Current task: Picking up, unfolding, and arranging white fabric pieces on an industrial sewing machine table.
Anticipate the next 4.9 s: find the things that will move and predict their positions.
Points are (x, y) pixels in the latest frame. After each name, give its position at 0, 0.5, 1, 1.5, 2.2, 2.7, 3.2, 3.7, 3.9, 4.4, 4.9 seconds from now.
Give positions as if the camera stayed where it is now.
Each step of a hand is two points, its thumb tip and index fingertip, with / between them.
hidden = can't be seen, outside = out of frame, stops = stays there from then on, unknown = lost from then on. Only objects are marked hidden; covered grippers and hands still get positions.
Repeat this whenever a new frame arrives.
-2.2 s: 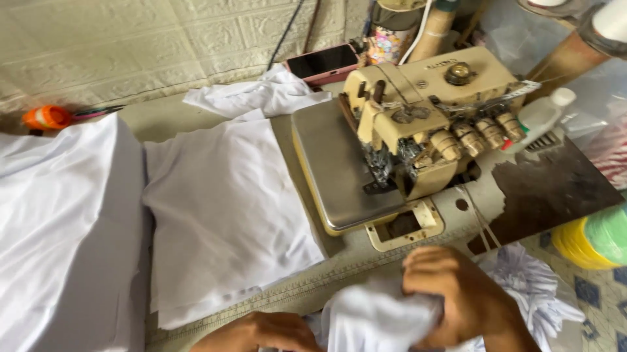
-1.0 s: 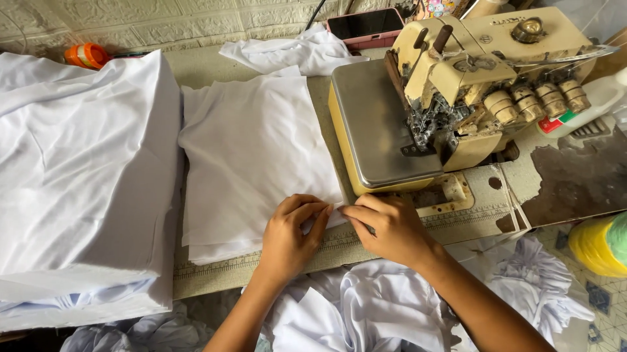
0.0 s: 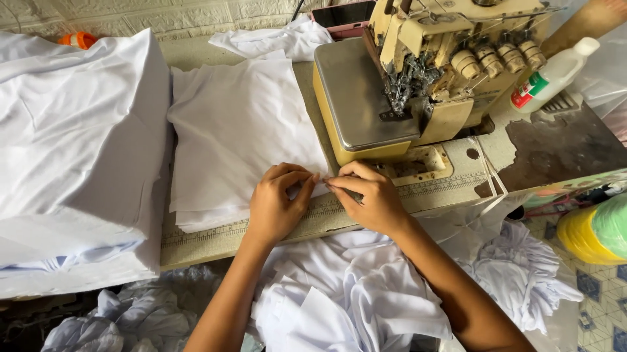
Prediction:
white fabric piece: (243, 139) (244, 141) (242, 140) (242, 109) (243, 109) (236, 87) outside (325, 216) (338, 223) (322, 192) (350, 208)
left hand: (316, 178)/(314, 182) (316, 186)/(316, 184) (311, 173)/(310, 178) (270, 114)/(271, 115) (224, 172)/(218, 158) (130, 132)/(134, 150) outside (246, 149)/(249, 138) (351, 149)/(361, 137) (392, 134)/(393, 105) (356, 135)/(325, 99)
right hand: (332, 185)/(327, 184) (330, 181)/(327, 179) (331, 178)/(323, 181) (304, 146)/(293, 121) (295, 119)/(284, 93) (304, 50)/(305, 50) outside (408, 131)/(411, 130) (401, 122)/(404, 123) (430, 123)/(420, 118) (406, 221)/(407, 216)

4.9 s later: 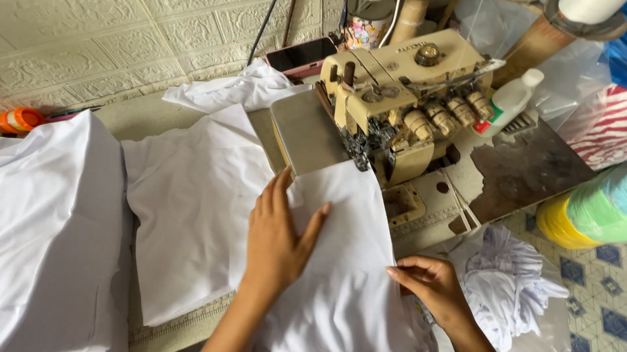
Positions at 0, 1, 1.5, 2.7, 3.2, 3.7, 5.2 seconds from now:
white fabric piece: (333, 259) (364, 258) (321, 189) (427, 268) (351, 302) (326, 253) (350, 258)
left hand: (325, 208)/(289, 171) (337, 281)/(355, 294) (332, 216)/(338, 187) (310, 212)/(323, 202) (288, 291)/(310, 293) (234, 209)/(243, 195) (331, 237)/(287, 209)
right hand: (389, 273)/(390, 266) (408, 272)/(412, 276) (379, 175)/(375, 174) (520, 239)/(501, 214) (395, 292)/(358, 268) (386, 201)/(384, 191) (389, 278)/(383, 278)

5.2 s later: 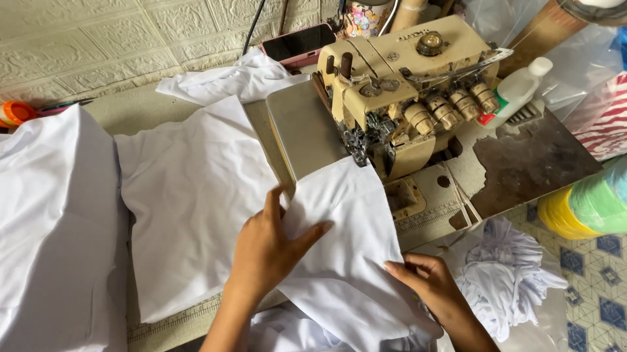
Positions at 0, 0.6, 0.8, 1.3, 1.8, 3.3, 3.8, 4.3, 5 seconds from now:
white fabric piece: (348, 249) (358, 263) (358, 262) (373, 256) (341, 203) (409, 230) (416, 227) (385, 244) (319, 207)
left hand: (329, 229)/(284, 201) (340, 271)/(337, 266) (349, 287)/(353, 284) (353, 312)/(369, 300) (323, 254)/(336, 237) (354, 239)/(306, 255) (386, 207)/(409, 201) (359, 254)/(361, 249) (320, 129)/(310, 139)
right hand: (387, 269)/(382, 269) (391, 264)/(388, 259) (395, 267)/(391, 265) (417, 273)/(422, 286) (394, 192)/(391, 197) (484, 157)/(474, 161) (438, 240)/(430, 236) (420, 232)/(399, 231) (394, 221)/(380, 225)

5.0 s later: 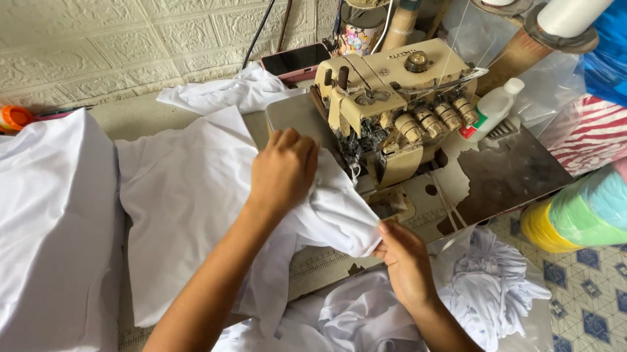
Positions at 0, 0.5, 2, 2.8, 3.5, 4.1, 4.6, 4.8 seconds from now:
white fabric piece: (313, 215) (325, 207) (289, 220) (317, 224) (316, 217) (319, 218) (327, 224) (327, 220)
left hand: (315, 141)/(306, 150) (372, 217)/(340, 155) (354, 290)/(352, 279) (271, 199)/(246, 229) (269, 199)/(245, 226) (261, 199)/(261, 237) (291, 236)/(306, 230) (300, 247)/(315, 243)
right hand: (385, 229)/(372, 233) (383, 243)/(376, 249) (368, 250)/(343, 263) (385, 273)/(368, 227) (375, 284)/(382, 219) (378, 263)/(385, 200) (383, 267)/(396, 201) (388, 265)/(402, 200)

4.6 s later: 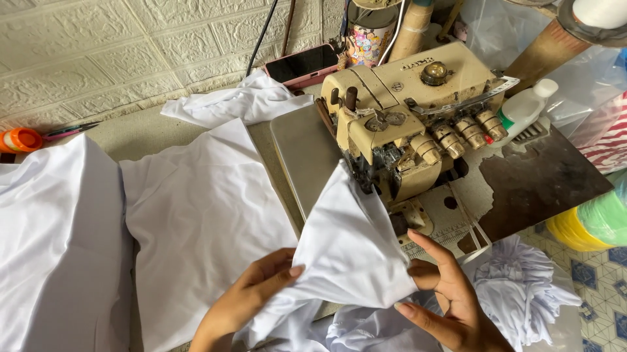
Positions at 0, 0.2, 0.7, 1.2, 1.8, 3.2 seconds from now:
white fabric piece: (338, 254) (338, 250) (342, 247) (359, 248) (317, 214) outside
left hand: (300, 268)/(316, 258) (310, 282)/(326, 274) (291, 286)/(315, 274) (316, 289)/(319, 300) (293, 270)/(304, 268) (290, 284)/(292, 278)
right hand: (401, 307)/(413, 230) (406, 306)/(420, 229) (405, 304)/(419, 235) (409, 302)/(425, 244) (355, 250)/(348, 213) (361, 339)/(361, 339)

